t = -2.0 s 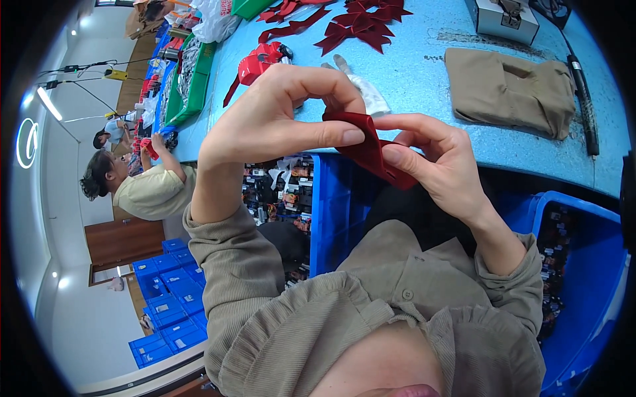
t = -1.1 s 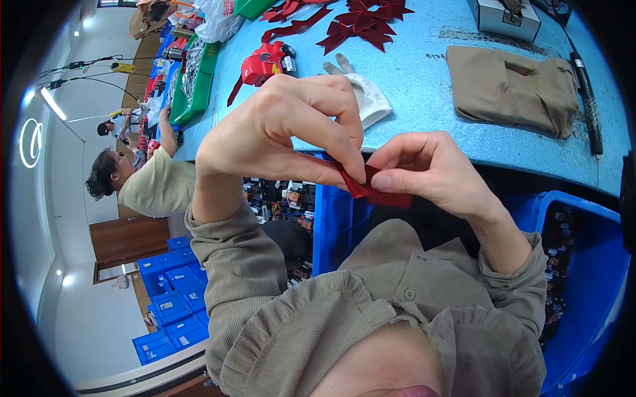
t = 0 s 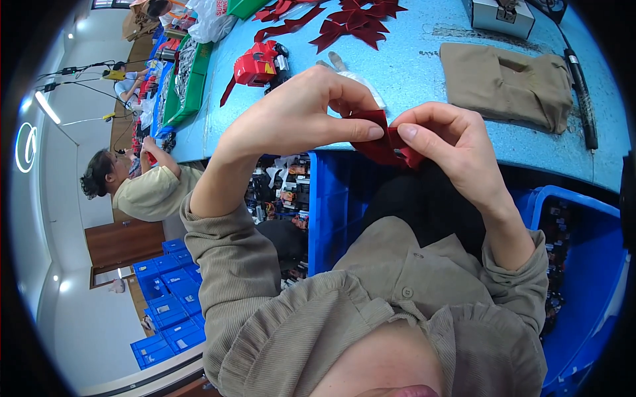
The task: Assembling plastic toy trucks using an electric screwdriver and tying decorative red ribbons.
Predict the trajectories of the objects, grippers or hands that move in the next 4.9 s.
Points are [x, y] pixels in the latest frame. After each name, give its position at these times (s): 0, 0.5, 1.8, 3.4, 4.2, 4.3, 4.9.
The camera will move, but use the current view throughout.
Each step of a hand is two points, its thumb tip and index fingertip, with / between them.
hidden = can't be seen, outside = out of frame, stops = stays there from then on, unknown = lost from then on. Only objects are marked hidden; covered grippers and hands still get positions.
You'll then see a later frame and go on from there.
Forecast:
dark red velvet ribbon: [386, 146] [384, 90] [361, 121] [429, 56] [435, 59] [435, 60] [424, 56]
left hand: [376, 135]/[380, 120] [368, 89]/[360, 81] [343, 113]/[327, 100] [416, 51]/[395, 37] [413, 65]/[403, 61] [419, 59]/[411, 59] [397, 30]/[406, 29]
right hand: [403, 134]/[396, 127] [435, 114]/[429, 100] [417, 129]/[381, 108] [454, 67]/[460, 50] [454, 76]/[460, 57] [449, 85]/[453, 63] [419, 138]/[428, 111]

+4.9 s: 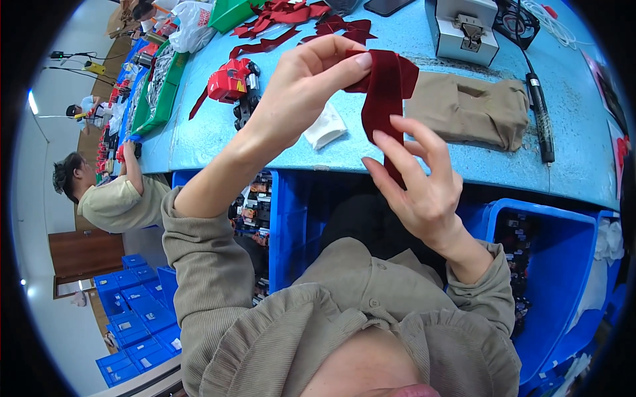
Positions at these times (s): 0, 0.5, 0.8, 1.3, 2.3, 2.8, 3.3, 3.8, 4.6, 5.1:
dark red velvet ribbon: [386, 84] [388, 89] [402, 91] [395, 83] [393, 86] [393, 86] [379, 74] [378, 89] [386, 60] [389, 69]
left hand: [365, 61]/[373, 59] [369, 68]/[377, 64] [378, 71]/[387, 70] [377, 72]/[381, 72] [375, 74]/[371, 67] [371, 80]/[370, 70] [357, 70]/[354, 63] [357, 67]/[348, 54] [357, 54]/[350, 50] [367, 64]/[352, 63]
right hand: [377, 157]/[385, 133] [433, 115]/[358, 110] [421, 109]/[328, 124] [437, 112]/[365, 111] [412, 117]/[394, 116] [396, 122]/[377, 117] [406, 126]/[378, 110] [407, 93]/[376, 86] [401, 74]/[406, 53] [403, 83]/[408, 71]

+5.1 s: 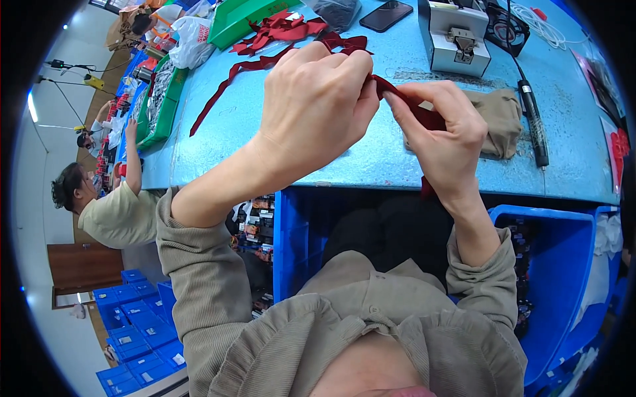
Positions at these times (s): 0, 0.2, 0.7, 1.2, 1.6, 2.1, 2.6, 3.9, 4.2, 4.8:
dark red velvet ribbon: [388, 88] [391, 90] [402, 74] [388, 68] [386, 88] [374, 92] [375, 102] [386, 94] [398, 110] [399, 180]
left hand: [367, 85]/[352, 84] [373, 84]/[360, 81] [388, 57]/[387, 55] [368, 56]/[370, 47] [359, 75]/[352, 57] [354, 83]/[351, 66] [355, 91]/[352, 76] [365, 91]/[358, 72] [376, 107]/[374, 90] [390, 174]/[390, 180]
right hand: [400, 101]/[405, 90] [401, 102]/[406, 93] [369, 164]/[367, 143] [438, 143]/[440, 133] [405, 105]/[394, 93] [382, 124]/[353, 106] [388, 138]/[356, 120] [380, 138]/[369, 122] [381, 130]/[389, 111] [415, 128]/[409, 111]

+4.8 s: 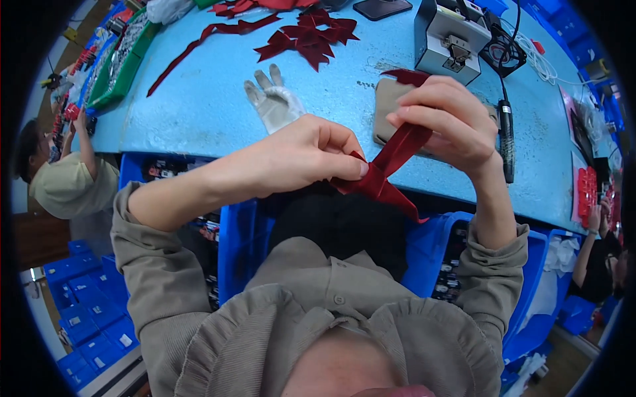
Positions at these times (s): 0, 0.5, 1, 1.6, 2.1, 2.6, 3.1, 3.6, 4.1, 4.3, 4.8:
dark red velvet ribbon: [376, 177] [413, 146] [415, 77] [430, 92] [445, 117] [476, 83] [499, 80] [501, 86] [483, 81] [463, 99] [403, 177]
left hand: [368, 170]/[364, 175] [402, 146]/[396, 152] [404, 67]/[403, 70] [403, 91]/[407, 70] [404, 106]/[421, 88] [450, 119]/[433, 51] [445, 140]/[455, 110] [458, 142]/[481, 80] [448, 120]/[468, 98] [446, 131]/[462, 102] [394, 169]/[401, 158]
right hand: [401, 126]/[402, 108] [440, 134]/[420, 119] [403, 305]/[392, 295] [442, 115]/[441, 65] [438, 126]/[442, 93] [466, 87]/[491, 67] [504, 78]/[522, 64] [499, 77]/[515, 63] [488, 81]/[496, 67] [472, 93]/[473, 80] [416, 176]/[417, 174]

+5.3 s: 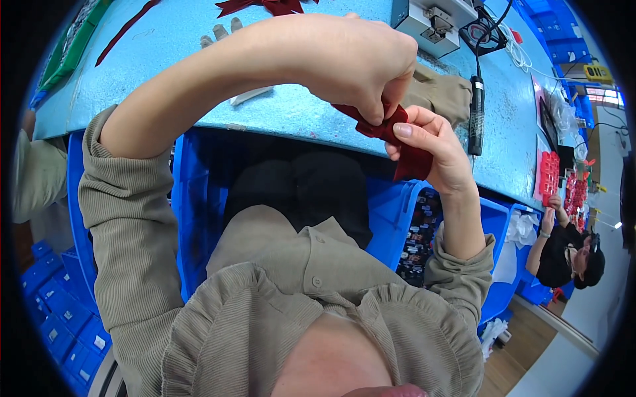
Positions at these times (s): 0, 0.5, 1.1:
dark red velvet ribbon: [388, 127] [390, 125] [369, 133]
left hand: [366, 109]/[373, 102] [362, 115]/[372, 107] [360, 121]/[367, 114]
right hand: [402, 125]/[391, 123] [410, 125]/[392, 118] [381, 129]/[360, 122]

